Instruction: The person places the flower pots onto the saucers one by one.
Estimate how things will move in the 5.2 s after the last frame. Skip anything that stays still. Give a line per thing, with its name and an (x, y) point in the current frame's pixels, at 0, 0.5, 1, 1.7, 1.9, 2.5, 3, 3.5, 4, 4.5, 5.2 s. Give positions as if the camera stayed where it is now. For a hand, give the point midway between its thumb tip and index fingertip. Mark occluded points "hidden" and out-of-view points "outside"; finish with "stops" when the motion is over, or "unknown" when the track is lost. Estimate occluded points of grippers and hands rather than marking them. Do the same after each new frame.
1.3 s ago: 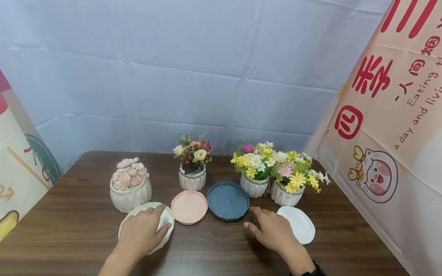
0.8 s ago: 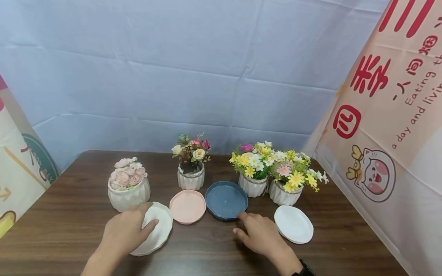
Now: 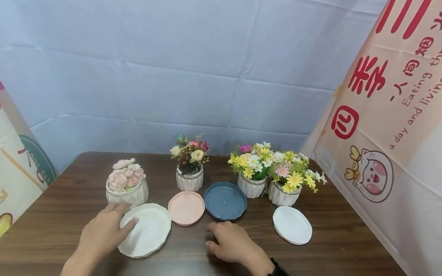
wide white pot with pale pink flowers: (127, 188) (127, 188) (127, 188) (127, 188) (127, 188) (127, 188) (127, 189) (126, 185) (129, 184) (133, 194) (138, 212)
left hand: (140, 213) (125, 210) (118, 198) (121, 190) (123, 188) (128, 186) (128, 188) (127, 182) (129, 181) (133, 193) (139, 211)
right hand: (210, 238) (192, 236) (180, 242) (178, 240) stops

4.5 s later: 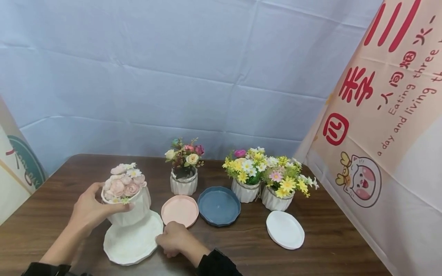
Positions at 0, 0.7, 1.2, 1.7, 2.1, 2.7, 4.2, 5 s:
wide white pot with pale pink flowers: (126, 197) (131, 215) (133, 224) (134, 226) (133, 226) (125, 217) (113, 203) (113, 204)
large cream faceted saucer: (133, 237) (134, 237) (134, 237) (134, 238) (134, 238) (126, 230) (116, 216) (115, 216)
left hand: (126, 196) (132, 215) (135, 223) (134, 227) (133, 226) (124, 218) (112, 204) (110, 202)
right hand: (169, 242) (170, 241) (169, 241) (169, 241) (169, 241) (158, 240) (145, 216) (144, 218)

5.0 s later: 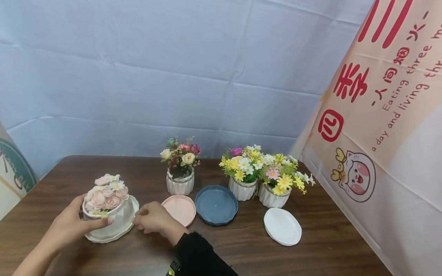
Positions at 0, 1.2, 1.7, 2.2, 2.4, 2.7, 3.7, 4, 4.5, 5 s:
left hand: (105, 204) (98, 239) (119, 242) (137, 241) (141, 240) (148, 236) (164, 222) (165, 216) (166, 215) (162, 215)
right hand: (140, 220) (150, 231) (163, 220) (177, 211) (179, 209) (184, 207) (194, 193) (196, 187) (195, 179) (193, 174)

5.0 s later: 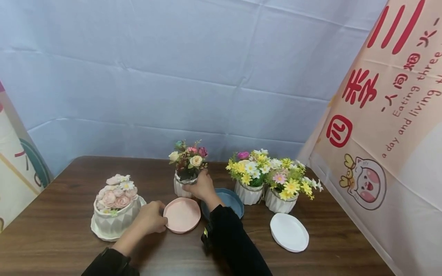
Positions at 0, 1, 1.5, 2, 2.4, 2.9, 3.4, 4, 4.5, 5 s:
small white pot with multicolored roses: (187, 172) (187, 172) (188, 172) (189, 171) (189, 168) (189, 172) (185, 181) (182, 192) (180, 199) (181, 199)
right hand: (200, 176) (198, 177) (196, 177) (196, 174) (196, 171) (194, 174) (190, 184) (187, 195) (187, 201) (188, 204)

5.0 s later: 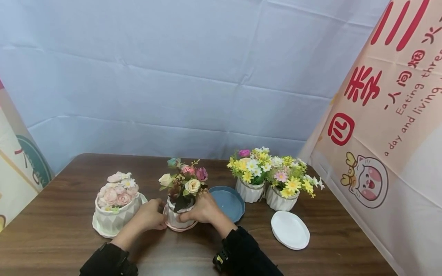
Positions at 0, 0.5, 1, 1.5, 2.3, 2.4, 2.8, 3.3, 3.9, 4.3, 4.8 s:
small white pot with multicolored roses: (182, 197) (178, 191) (175, 183) (174, 179) stops
small pink saucer: (181, 214) (177, 209) (174, 202) stops
left hand: (170, 213) (167, 210) (165, 206) (166, 203) (165, 203) (165, 204) (166, 203) (169, 204) (174, 216) (169, 225) (172, 225)
right hand: (189, 202) (185, 196) (182, 187) (182, 183) (185, 184) (185, 185) (184, 184) (188, 190) (194, 202) (200, 209) (204, 208)

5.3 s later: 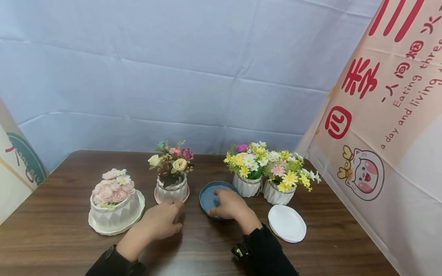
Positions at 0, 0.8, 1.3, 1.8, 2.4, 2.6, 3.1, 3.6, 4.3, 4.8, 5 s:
left hand: (186, 219) (202, 212) (206, 205) (206, 204) (207, 205) (207, 205) (208, 206) (210, 206) (208, 205) stops
right hand: (216, 201) (236, 195) (246, 193) (253, 195) (260, 183) (260, 182) (256, 180) (257, 180) (253, 178) (251, 177) (251, 175)

